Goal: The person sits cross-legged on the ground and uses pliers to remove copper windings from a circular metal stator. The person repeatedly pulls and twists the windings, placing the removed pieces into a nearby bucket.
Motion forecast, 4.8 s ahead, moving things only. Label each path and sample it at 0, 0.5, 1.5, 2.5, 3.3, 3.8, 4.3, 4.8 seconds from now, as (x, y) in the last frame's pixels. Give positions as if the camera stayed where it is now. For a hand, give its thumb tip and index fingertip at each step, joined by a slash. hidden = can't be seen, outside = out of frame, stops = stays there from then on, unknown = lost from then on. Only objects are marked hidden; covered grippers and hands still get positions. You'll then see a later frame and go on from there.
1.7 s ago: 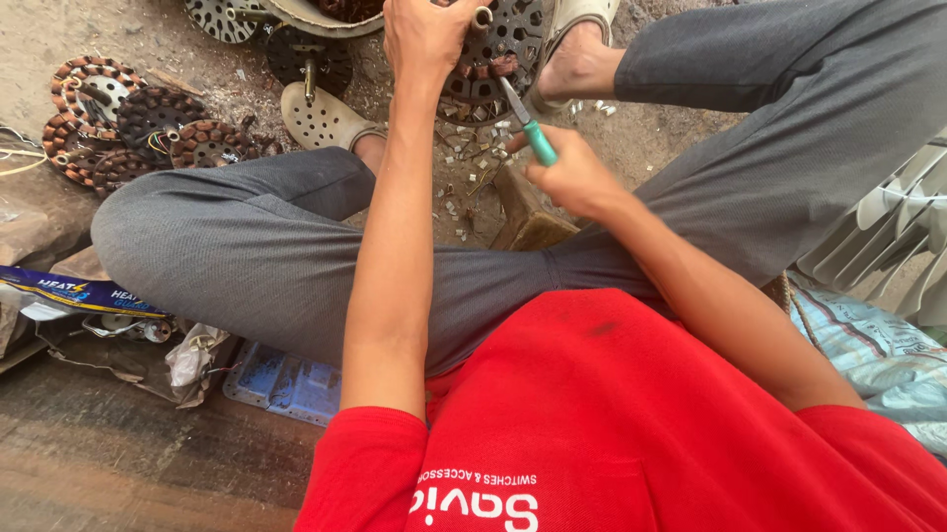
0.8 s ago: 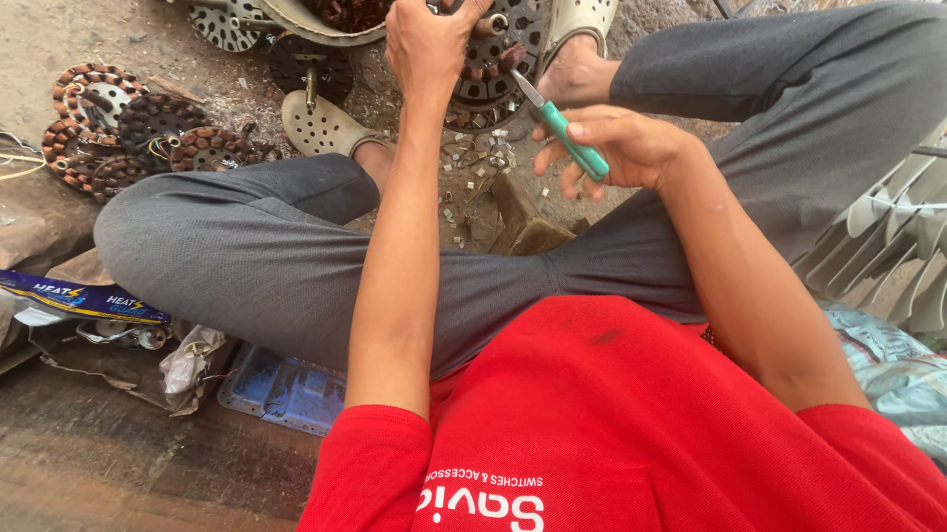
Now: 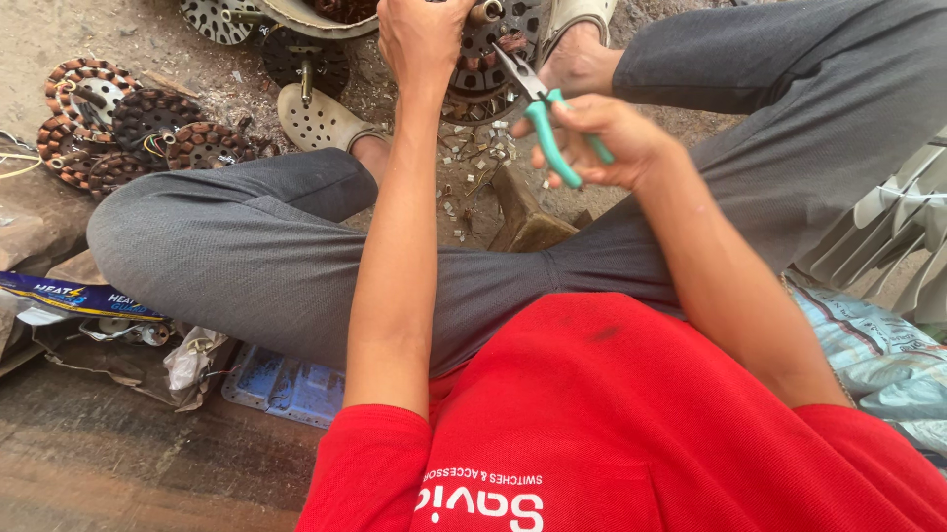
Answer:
teal-handled pliers: (545, 109) (541, 103) (542, 98) (538, 99) (561, 62) (535, 112) (568, 59) (528, 126)
round metal stator with shaft: (482, 30) (482, 29) (483, 28) outside (469, 23) (472, 31) stops
right hand: (554, 103)/(521, 132) (551, 99)/(520, 107) (521, 141)/(543, 97) (534, 141)/(524, 127) (573, 97)/(568, 61) (535, 152)/(530, 128) (592, 80)/(580, 46) (531, 141)/(525, 130)

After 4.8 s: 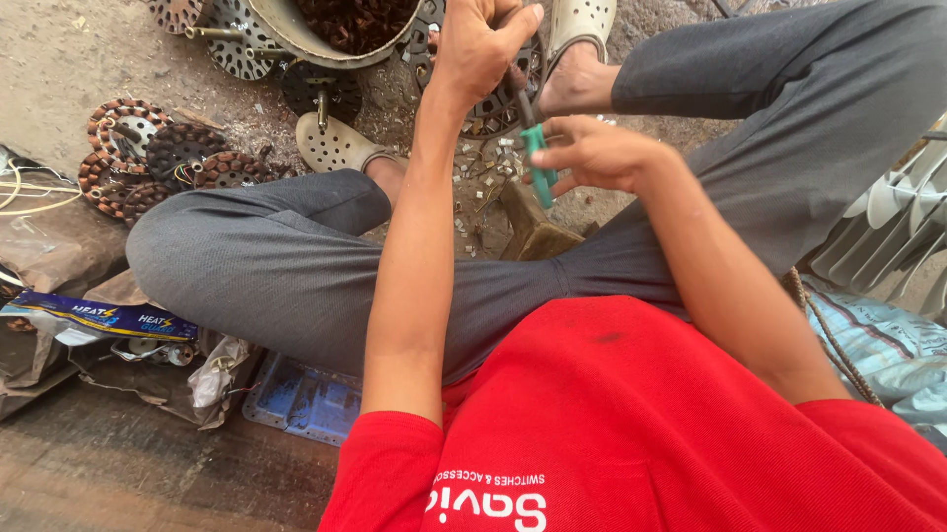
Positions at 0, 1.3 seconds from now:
teal-handled pliers: (534, 139) (550, 126)
left hand: (536, 8)/(494, 43) outside/(494, 42)
right hand: (537, 153)/(531, 143) (542, 134)/(536, 118)

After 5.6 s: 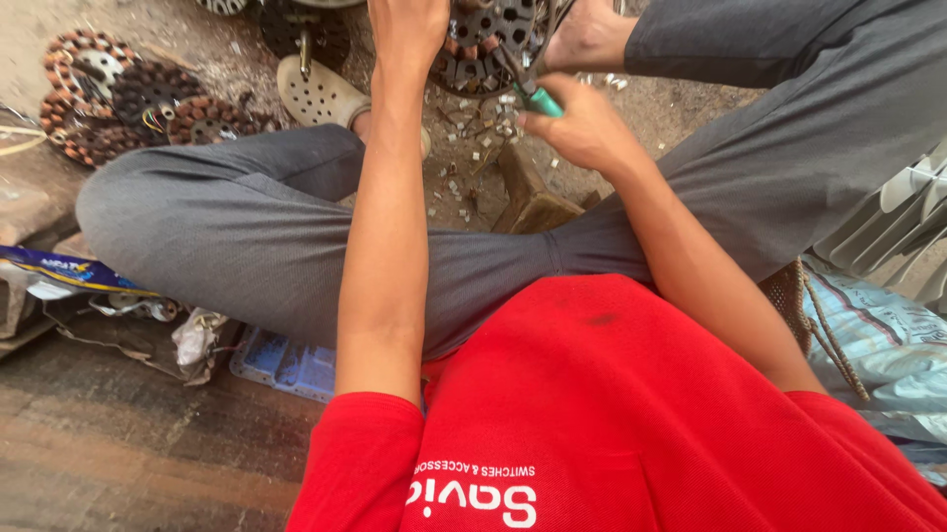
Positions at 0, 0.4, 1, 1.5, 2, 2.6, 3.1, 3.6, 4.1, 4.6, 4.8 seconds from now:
teal-handled pliers: (534, 95) (528, 99) (519, 99) (528, 92) (541, 68) (535, 96) (550, 56) (567, 26) (554, 128) (573, 99) (583, 89)
small copper winding coil: (490, 44) (485, 45) (485, 31) (491, 31) (495, 23) (495, 27) (499, 2) (504, 11) (560, 44) (600, 11) (615, 1)
right hand: (521, 120)/(537, 86) (512, 125)/(523, 127) (516, 129)/(516, 115) (516, 135)/(532, 122) (554, 102)/(575, 91) (525, 129)/(502, 103) (554, 88)/(554, 66) (562, 37)/(597, 30) (548, 188)/(518, 148) (563, 160)/(536, 116) (567, 150)/(545, 104)

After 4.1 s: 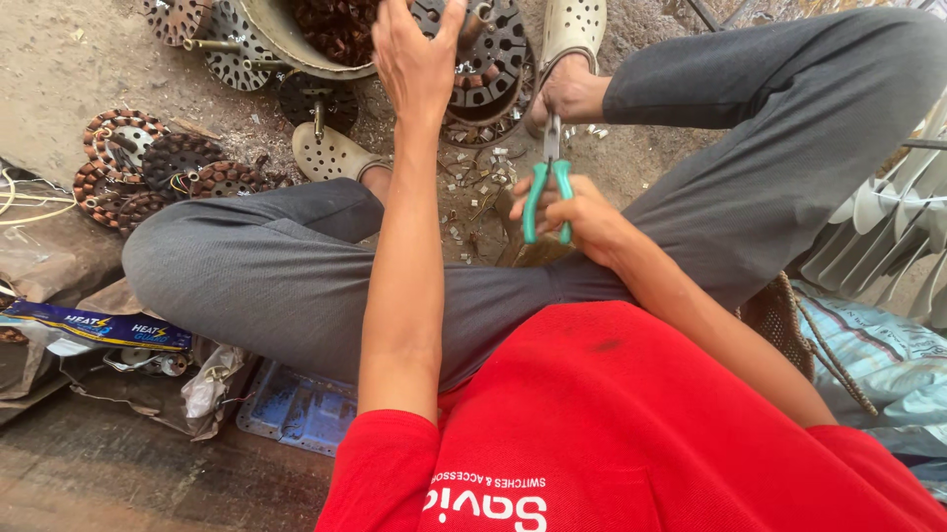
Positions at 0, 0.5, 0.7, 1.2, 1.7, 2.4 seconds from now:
teal-handled pliers: (550, 171) (566, 146) (573, 137) (575, 137) (551, 167) (549, 177)
round metal stator with shaft: (468, 41) (469, 46) (473, 42) (484, 84) stops
small copper winding coil: (550, 100) (583, 72) (594, 64) (597, 61) (560, 83) hidden
left hand: outside (491, 19)/(486, 12) (494, 22)/(488, 5) (504, 79)/(509, 41) (552, 75)/(546, 60) unknown
right hand: (548, 225)/(519, 191) (561, 199)/(533, 162) (564, 190)/(540, 151) (568, 194)/(540, 150) (556, 222)/(511, 176) (565, 236)/(525, 188)

